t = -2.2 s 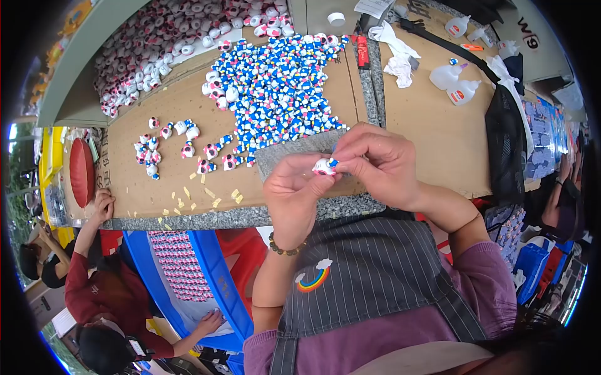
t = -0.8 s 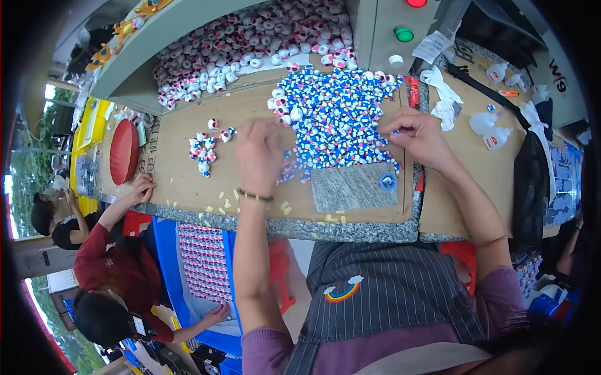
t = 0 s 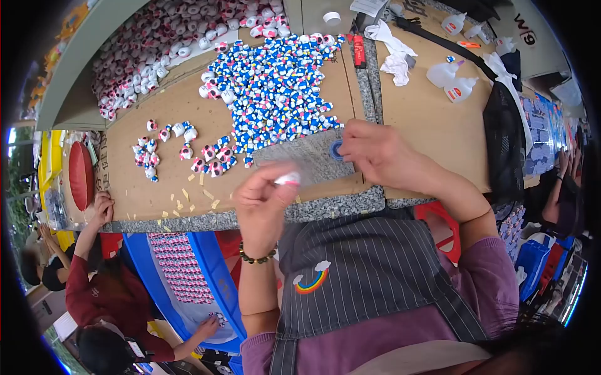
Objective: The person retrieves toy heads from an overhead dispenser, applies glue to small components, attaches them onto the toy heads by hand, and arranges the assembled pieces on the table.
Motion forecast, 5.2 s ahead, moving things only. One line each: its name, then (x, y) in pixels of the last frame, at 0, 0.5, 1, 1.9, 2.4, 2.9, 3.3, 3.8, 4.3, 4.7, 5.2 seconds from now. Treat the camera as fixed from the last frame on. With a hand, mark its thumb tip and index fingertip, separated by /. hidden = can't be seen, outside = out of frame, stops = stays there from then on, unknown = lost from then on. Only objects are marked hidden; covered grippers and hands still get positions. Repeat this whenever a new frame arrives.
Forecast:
white and pink toy head: (288, 179) (318, 172) (326, 171) (316, 179) (180, 167) (182, 160) (183, 155) stops
small blue toy body: (339, 150) (337, 158) (335, 165) (328, 176) (188, 161) (189, 156) stops
white and pink toy head: hidden hidden hidden hidden hidden (204, 93) (250, 151) (314, 161) (321, 167) (331, 177) (229, 181)
small blue toy body: hidden hidden hidden hidden hidden (345, 122) (334, 147) (334, 152) (331, 161) (337, 174) (234, 174)
left hand: (293, 187)/(283, 165) (316, 180)/(313, 163) (332, 181)/(323, 165) (323, 184)/(312, 165) (188, 167)/(182, 161) (204, 95)/(203, 83) (254, 155)/(244, 134) (306, 167)/(304, 149) (324, 176)/(314, 157) (331, 178)/(329, 165) (236, 180)/(228, 171)
right hand: (355, 161)/(355, 156) (345, 161)/(345, 157) (339, 166)/(334, 162) (329, 179)/(329, 175) (334, 110)/(328, 104) (356, 126)/(349, 126) (353, 161)/(348, 153) (343, 154)/(339, 148) (338, 159)/(337, 156) (340, 173)/(341, 171) (327, 104)/(317, 94)

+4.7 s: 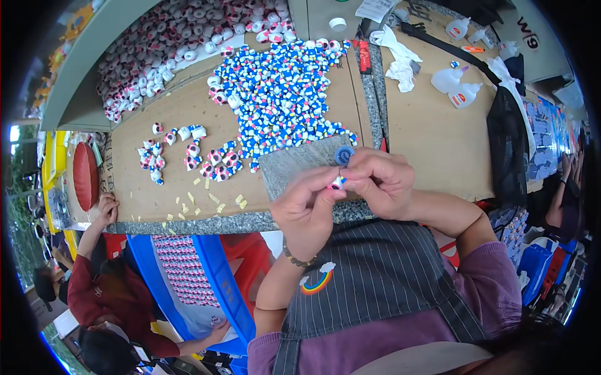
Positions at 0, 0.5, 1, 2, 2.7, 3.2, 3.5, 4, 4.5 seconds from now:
white and pink toy head: (336, 184) (235, 186) (218, 180) (191, 170) stops
small blue toy body: (343, 181) (241, 179) hidden hidden hidden hidden hidden hidden hidden
white and pink toy head: hidden hidden hidden (296, 166) (323, 173) (315, 183) (301, 193) (186, 180) (183, 178)
small blue toy body: hidden hidden (334, 94) (340, 160) (331, 167) (327, 177) (317, 189) hidden hidden
left hand: (336, 185)/(335, 172) (242, 185)/(234, 176) (207, 131)/(206, 119) (295, 176)/(289, 157) (327, 180)/(320, 162) (314, 189)/(309, 176) (304, 200)/(297, 185) (180, 182)/(178, 177) (168, 158)/(161, 148)
right hand: (346, 180)/(347, 178) (333, 111)/(323, 100) (343, 93)/(332, 85) (352, 164)/(351, 158) (338, 166)/(333, 164) (325, 182)/(323, 178) (317, 197)/(310, 188) (337, 95)/(330, 85) (349, 123)/(339, 119)

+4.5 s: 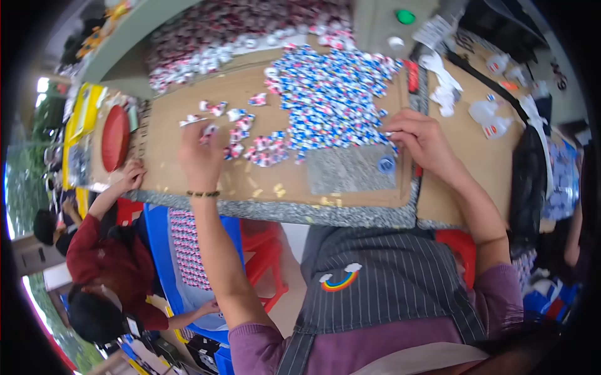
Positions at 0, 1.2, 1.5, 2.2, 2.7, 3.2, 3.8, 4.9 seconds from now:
white and pink toy head: hidden (370, 177) (367, 181) (210, 163) (211, 154) stops
small blue toy body: (387, 134) (377, 174) (373, 178) (216, 156) (217, 149) stops
white and pink toy head: hidden hidden hidden hidden (205, 106) (282, 141) (356, 175) (378, 181)
small blue toy body: hidden hidden hidden (378, 119) (399, 133) (394, 160) (392, 161) (384, 178)
left hand: (215, 134)/(211, 123) (372, 184)/(366, 166) (373, 186)/(368, 170) (215, 163)/(208, 155) (204, 112)/(203, 98) (281, 150)/(274, 129) (339, 183)/(341, 162) (374, 190)/(372, 171)
right hand: (396, 135)/(389, 129) (384, 172)/(386, 172) (378, 180)/(378, 180) (392, 121)/(389, 114) (408, 136)/(405, 130) (397, 170)/(394, 165) (396, 177)/(396, 169) (384, 181)/(383, 178)

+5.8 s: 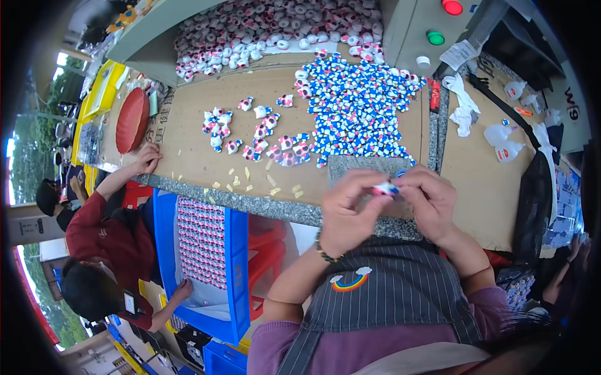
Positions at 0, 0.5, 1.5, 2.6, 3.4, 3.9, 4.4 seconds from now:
white and pink toy head: (382, 189) (328, 170) (248, 145) stops
small blue toy body: (393, 190) (338, 167) (258, 137) (258, 137) hidden hidden hidden
white and pink toy head: hidden hidden (362, 162) (383, 179) (392, 192) (269, 141) hidden
small blue toy body: hidden (404, 108) (414, 160) (403, 179) (400, 189) (277, 137) hidden
left hand: (383, 195)/(384, 177) (243, 110)/(244, 104) (357, 169)/(358, 147) (383, 186)/(381, 168) (393, 197)/(392, 184) (278, 142)/(272, 132) (302, 110)/(304, 100)
right hand: (402, 187)/(399, 185) (407, 118)/(406, 102) (417, 164)/(414, 158) (407, 184)/(410, 177) (402, 191)/(403, 195) (411, 136)/(407, 123) (411, 144)/(406, 128)

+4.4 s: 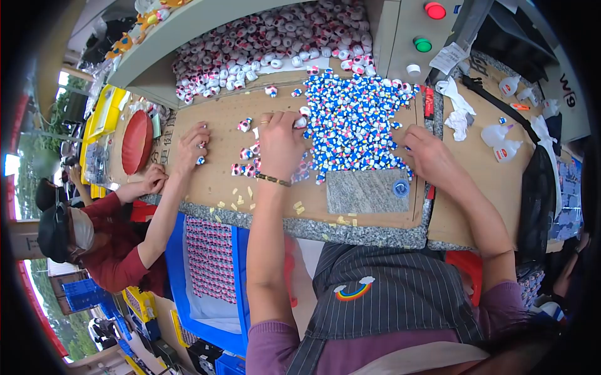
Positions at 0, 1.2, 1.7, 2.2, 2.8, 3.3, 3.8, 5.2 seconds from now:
white and pink toy head: (300, 122) (378, 201) (382, 199) (387, 201) (383, 206) (377, 202) (237, 169) hidden
small blue toy body: (406, 147) (399, 187) (400, 194) (394, 199) (393, 206) (385, 199) (243, 165) hidden
left hand: (298, 129)/(299, 119) (374, 209)/(375, 190) (383, 204)/(382, 190) (388, 207)/(387, 193) (386, 213)/(385, 200) (381, 206)/(379, 193) (244, 172)/(240, 161) (371, 193)/(369, 176)
right hand: (406, 155)/(400, 139) (415, 200)/(405, 194) (409, 195)/(406, 194) (399, 201)/(401, 202) (401, 202)/(397, 197) (394, 200)/(388, 198) (402, 130)/(399, 124) (411, 189)/(406, 186)

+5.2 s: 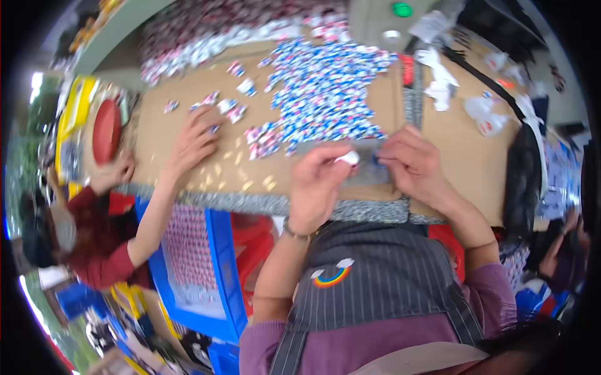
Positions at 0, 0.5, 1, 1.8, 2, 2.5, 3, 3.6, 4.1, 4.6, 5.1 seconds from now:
white and pink toy head: (348, 158) (368, 164) (362, 180) (224, 105) hidden hidden hidden hidden hidden hidden hidden
small blue toy body: (378, 159) (378, 158) (372, 179) (230, 101) hidden hidden hidden hidden hidden hidden hidden
white and pink toy head: hidden hidden hidden hidden hidden (270, 53) (341, 162) (362, 172) (354, 170) (357, 169) (358, 180)
small blue toy body: hidden hidden hidden (370, 112) (382, 111) (390, 150) (385, 155) (385, 161) (379, 156) (373, 163) (367, 178)
left hand: (346, 164)/(344, 145) (370, 172)/(368, 155) (368, 187)/(367, 173) (228, 106)/(224, 90) (258, 48)/(261, 34) (277, 56)/(277, 46) (339, 168)/(338, 154) (360, 180)/(360, 158) (354, 179)/(352, 160) (359, 178)/(355, 159) (364, 185)/(359, 172)
right hand: (391, 159)/(386, 156) (383, 161)/(382, 158) (377, 183)/(375, 182) (378, 114)/(377, 108) (387, 114)/(380, 105) (399, 152)/(391, 145) (395, 160)/(390, 154) (394, 163)/(387, 158) (392, 173)/(389, 164) (381, 163)/(381, 161) (369, 179)/(372, 178)

